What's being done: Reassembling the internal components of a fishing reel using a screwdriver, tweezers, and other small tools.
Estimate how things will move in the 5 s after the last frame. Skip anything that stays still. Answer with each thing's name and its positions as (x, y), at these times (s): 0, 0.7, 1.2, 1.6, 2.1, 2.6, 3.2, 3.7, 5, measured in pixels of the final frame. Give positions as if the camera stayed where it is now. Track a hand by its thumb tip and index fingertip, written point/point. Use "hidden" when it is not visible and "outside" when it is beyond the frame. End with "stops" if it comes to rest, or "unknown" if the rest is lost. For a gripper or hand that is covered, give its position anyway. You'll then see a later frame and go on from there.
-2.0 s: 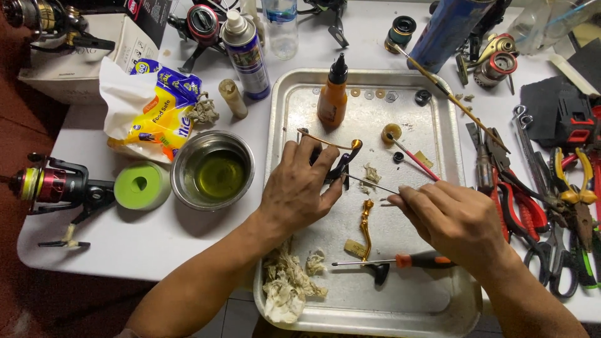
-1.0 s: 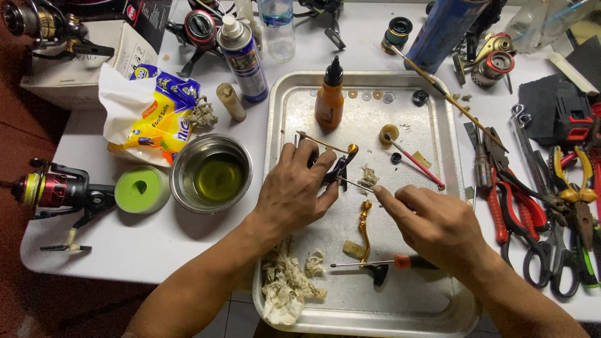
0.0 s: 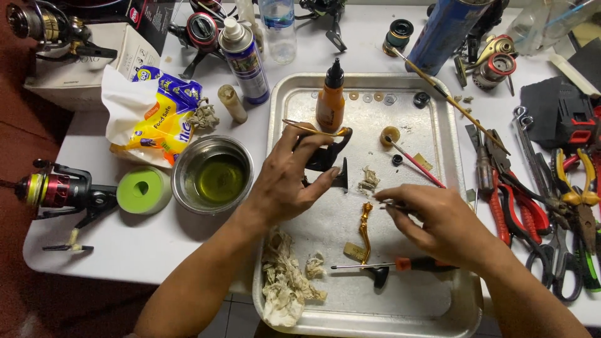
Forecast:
black reel rotor with gold bail wire: (322, 152) (329, 187) (342, 189) (345, 179) (348, 180) (344, 178) (348, 180) (346, 177) (436, 155)
small screwdriver with amber handle: (387, 206) (378, 240) stops
crumpled stained rag: (285, 282) (285, 282) (285, 282) (285, 282) (285, 282) (285, 282) (285, 282) (285, 282) (304, 293)
left hand: (336, 172)/(331, 139) (316, 148)/(339, 168) (335, 172)/(356, 175) (337, 174)/(346, 155) (355, 188)/(350, 159) (356, 186)/(345, 162) (355, 189)/(349, 161) (353, 188)/(351, 158) (288, 281)/(295, 276)
right hand: (389, 216)/(376, 199) (358, 232)/(379, 150) (351, 226)/(362, 151) (403, 188)/(411, 127) (405, 192)/(437, 136) (395, 198)/(418, 145) (395, 182)/(410, 133) (410, 173)/(442, 131) (422, 191)/(485, 119)

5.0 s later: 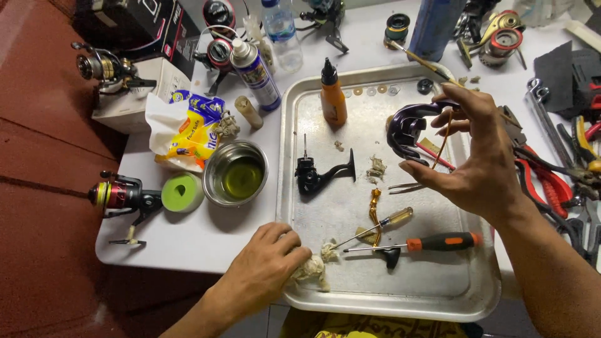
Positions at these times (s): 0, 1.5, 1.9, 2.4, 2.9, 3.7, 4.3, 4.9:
black reel rotor with gold bail wire: (413, 130) (436, 142) (454, 148) (437, 159) (412, 170) (404, 167) (404, 167) (375, 174)
black reel body with shaft: (313, 178) (322, 174) (332, 153) (334, 160) (354, 195) (356, 186) (354, 186) (347, 188)
crumpled stained rag: (310, 268) (323, 229) stops
left hand: (298, 260)/(304, 255) (325, 167)/(300, 143) (342, 163)/(326, 128) (339, 170)/(334, 140) (369, 208)/(355, 173) (367, 194)/(357, 165) (364, 192)/(355, 165) (369, 197)/(369, 153)
right hand: (408, 165)/(448, 90) (434, 178)/(479, 97) (504, 150)/(471, 97) (486, 139)/(418, 118) (463, 159)/(405, 122) (426, 185)/(419, 126) (426, 192)/(427, 124) (444, 173)/(388, 142)

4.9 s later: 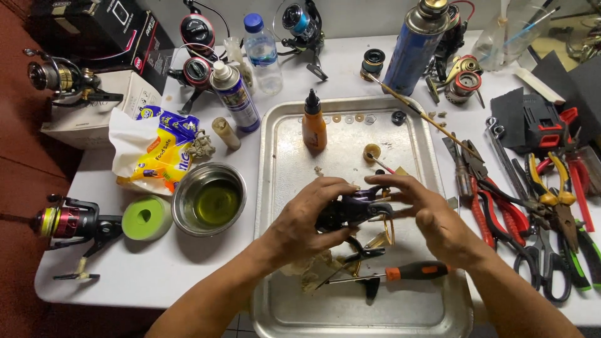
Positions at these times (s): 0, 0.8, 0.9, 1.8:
black reel rotor with gold bail wire: (362, 207) (350, 216) (349, 212) (312, 200)
black reel body with shaft: (332, 219) (309, 218) (307, 219) (301, 229)
left hand: (354, 230)/(355, 187) (323, 224)/(314, 200) (325, 237)/(312, 203) (290, 163)/(304, 183)
right hand: (431, 214)/(372, 175) (347, 225)/(341, 212) (345, 220)/(341, 215) (324, 249)/(343, 238)

